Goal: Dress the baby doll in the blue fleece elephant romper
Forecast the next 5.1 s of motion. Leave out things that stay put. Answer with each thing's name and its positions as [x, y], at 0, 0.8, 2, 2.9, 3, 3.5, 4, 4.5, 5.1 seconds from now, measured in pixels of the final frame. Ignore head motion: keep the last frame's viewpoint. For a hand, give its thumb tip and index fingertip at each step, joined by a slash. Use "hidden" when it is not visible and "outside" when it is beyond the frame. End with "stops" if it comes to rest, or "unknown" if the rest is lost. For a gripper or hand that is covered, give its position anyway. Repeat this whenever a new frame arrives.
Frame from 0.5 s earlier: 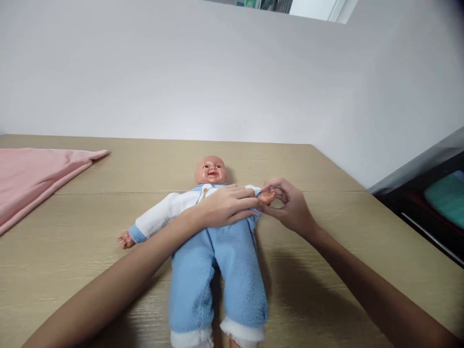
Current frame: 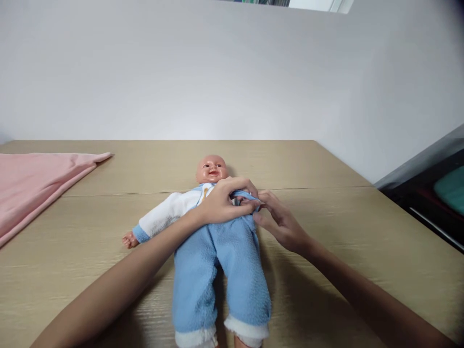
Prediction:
left hand: [261, 203]/[256, 203] [253, 189]/[251, 183] [229, 186]/[236, 184] [241, 188]/[235, 184] [251, 200]/[244, 196] [255, 210]/[254, 204] [196, 197]/[199, 197] [183, 218]/[182, 222] [180, 217]/[177, 205]
right hand: [254, 214]/[251, 209] [255, 190]/[252, 195] [234, 175]/[233, 180] [266, 209]/[257, 191] [265, 208]/[259, 190] [255, 215]/[257, 212] [253, 213]/[254, 211] [254, 211]/[255, 215] [260, 214]/[258, 203]

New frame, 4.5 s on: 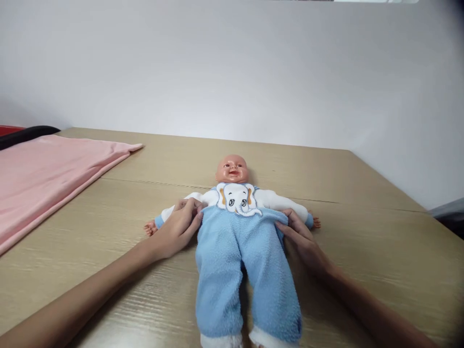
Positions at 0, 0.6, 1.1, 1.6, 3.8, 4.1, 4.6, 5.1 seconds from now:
baby doll: [239, 215] [239, 215] [239, 213] [249, 209] [216, 190] [222, 193] [233, 199] [247, 206]
blue fleece elephant romper: [242, 246] [243, 246] [243, 245] [250, 249] [207, 230] [206, 229] [223, 237] [247, 247]
left hand: [203, 213]/[201, 217] [200, 212]/[198, 200] [198, 210]/[198, 197] [293, 193]/[286, 162] unknown
right hand: [276, 218]/[276, 222] [282, 222]/[281, 210] [296, 219]/[292, 203] [300, 171]/[302, 155] [239, 196]/[241, 199] [240, 199]/[242, 197] [260, 194]/[261, 193] [285, 169]/[257, 178]

